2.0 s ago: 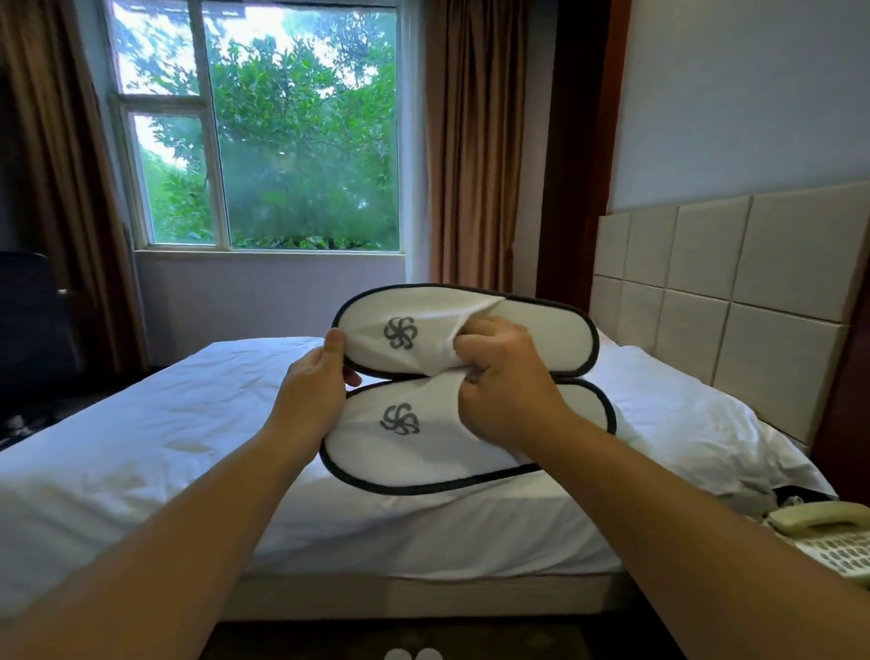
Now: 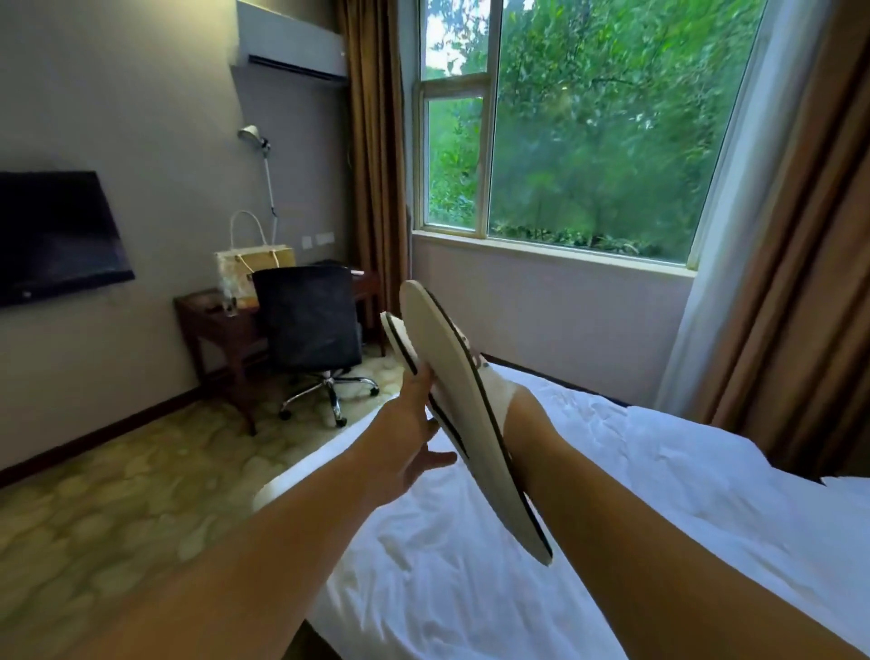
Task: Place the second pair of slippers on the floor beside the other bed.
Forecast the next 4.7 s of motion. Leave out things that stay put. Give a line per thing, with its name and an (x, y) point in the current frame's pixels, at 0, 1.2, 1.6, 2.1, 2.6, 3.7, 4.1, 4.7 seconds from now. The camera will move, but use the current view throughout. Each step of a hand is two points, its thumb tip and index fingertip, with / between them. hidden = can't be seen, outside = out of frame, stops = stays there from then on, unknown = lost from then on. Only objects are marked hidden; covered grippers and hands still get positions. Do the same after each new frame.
white slipper with dark trim: (412, 361) (249, 245) (216, 241) (210, 238) (250, 232) (353, 216) (394, 211) (439, 205)
white slipper with dark trim: (473, 415) (239, 285) (219, 276) (207, 269) (235, 257) (341, 237) (384, 229) (430, 222)
left hand: (431, 354)/(453, 365) (192, 273)/(205, 275) (170, 255)/(180, 253) (185, 258)/(186, 245) (221, 224)/(234, 238) (335, 208)/(341, 221) (385, 205)/(395, 224) (424, 200)/(435, 215)
right hand: (473, 387)/(459, 402) (253, 257)/(248, 259) (220, 248)/(213, 250) (208, 245)/(198, 245) (248, 243)/(238, 240) (355, 229)/(346, 225) (397, 223)/(388, 217) (441, 216)/(436, 211)

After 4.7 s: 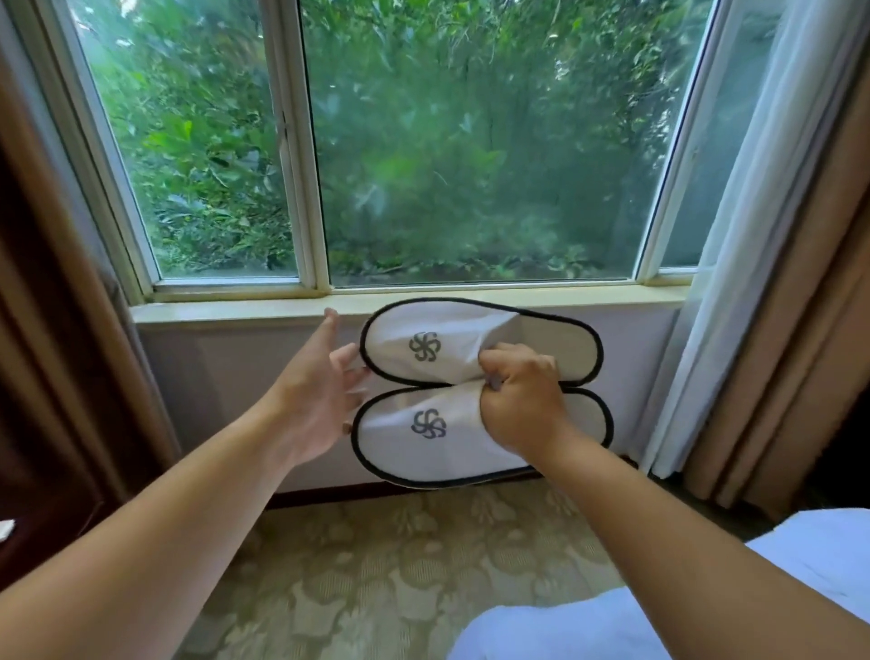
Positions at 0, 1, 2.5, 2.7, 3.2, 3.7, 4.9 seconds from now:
white slipper with dark trim: (480, 343) (519, 272) (663, 393) (683, 413) (659, 463) (627, 533) (616, 592)
white slipper with dark trim: (477, 435) (500, 315) (624, 401) (645, 420) (626, 469) (597, 535) (590, 595)
left hand: (336, 313)/(380, 351) (455, 242)/(471, 273) (642, 347)/(633, 372) (662, 368)/(652, 390) (641, 425)/(627, 442) (618, 490)/(609, 507) (622, 555)/(609, 558)
right hand: (505, 388)/(510, 386) (522, 297)/(514, 290) (653, 403)/(652, 388) (672, 421)/(675, 409) (648, 467)/(648, 454) (615, 530)/(614, 524) (629, 604)/(635, 611)

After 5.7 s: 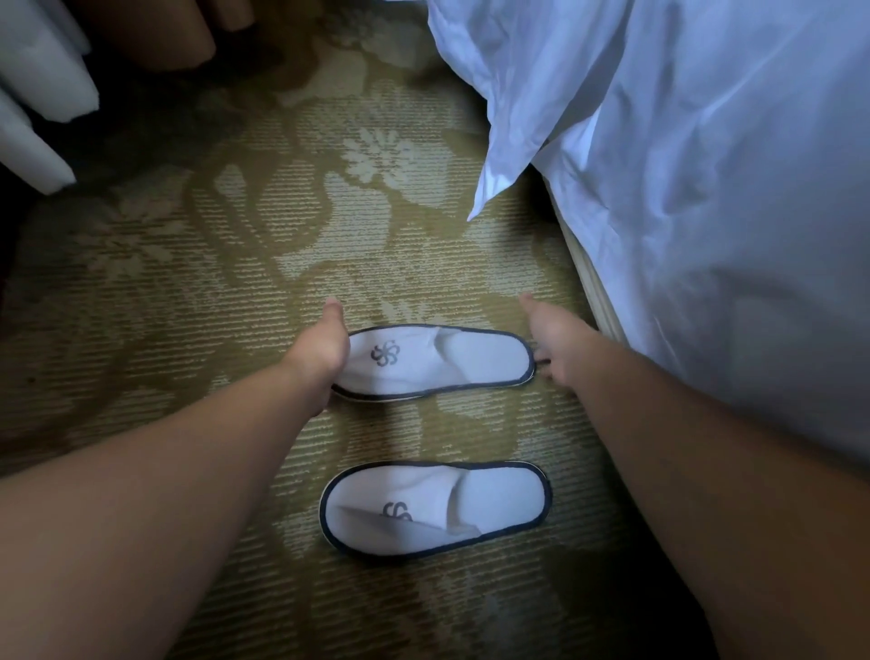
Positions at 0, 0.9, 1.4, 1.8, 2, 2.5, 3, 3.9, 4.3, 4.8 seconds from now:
white slipper with dark trim: (430, 361) (442, 352) (451, 355) (446, 340) stops
white slipper with dark trim: (435, 508) (435, 508) (435, 508) (435, 508) (435, 508) (435, 508) (435, 508) (453, 459) (461, 439) (458, 429)
left hand: (332, 294)/(326, 330) (360, 289)/(358, 325) (368, 296)/(357, 326) (367, 276)/(358, 309) (361, 271)/(351, 307) (373, 270)/(361, 299) (356, 342)/(331, 381) (383, 376)/(362, 404) (387, 355)/(370, 382) (381, 352)/(374, 382)
right hand: (522, 291)/(525, 326) (524, 274)/(544, 321) (526, 277)/(550, 328) (526, 263)/(546, 304) (527, 264)/(541, 304) (530, 262)/(551, 299) (530, 317)/(550, 361) (552, 417)/(570, 467) (552, 387)/(559, 447) (545, 349)/(565, 407)

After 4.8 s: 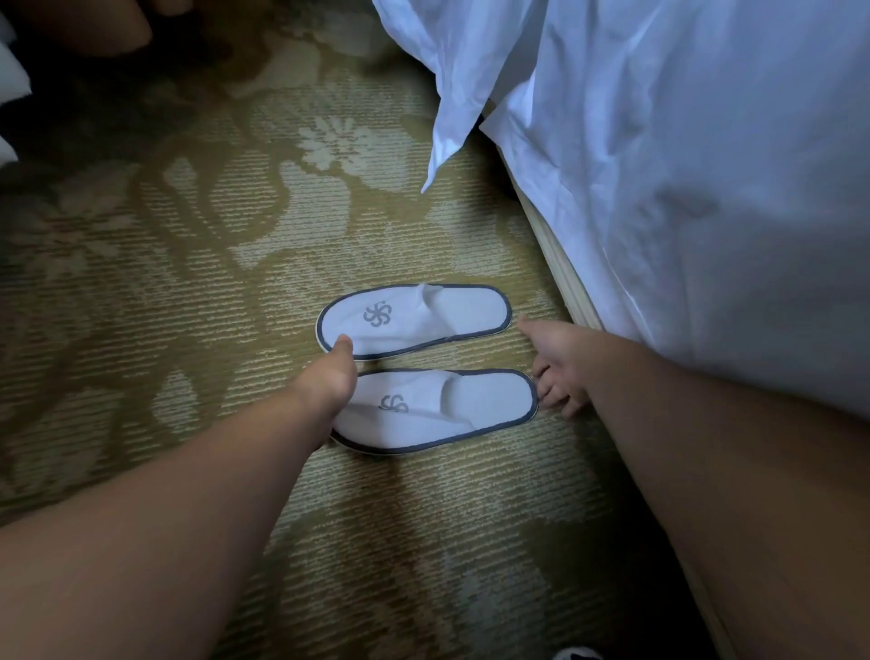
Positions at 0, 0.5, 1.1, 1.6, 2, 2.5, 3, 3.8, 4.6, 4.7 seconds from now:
white slipper with dark trim: (430, 410) (430, 393) (431, 388) stops
left hand: (342, 333)/(340, 368) (348, 320)/(343, 358) (345, 321)/(342, 360) (342, 322)/(339, 362) (338, 317)/(346, 365) (336, 318)/(348, 365) (317, 294)/(330, 343) (316, 266)/(315, 307) (323, 284)/(338, 331) (326, 296)/(346, 343)
right hand: (510, 321)/(537, 380) (501, 299)/(532, 356) (501, 290)/(526, 344) (499, 286)/(527, 334) (496, 284)/(527, 333) (499, 287)/(519, 329) (491, 273)/(522, 318) (483, 244)/(510, 289) (490, 262)/(521, 304) (492, 269)/(526, 315)

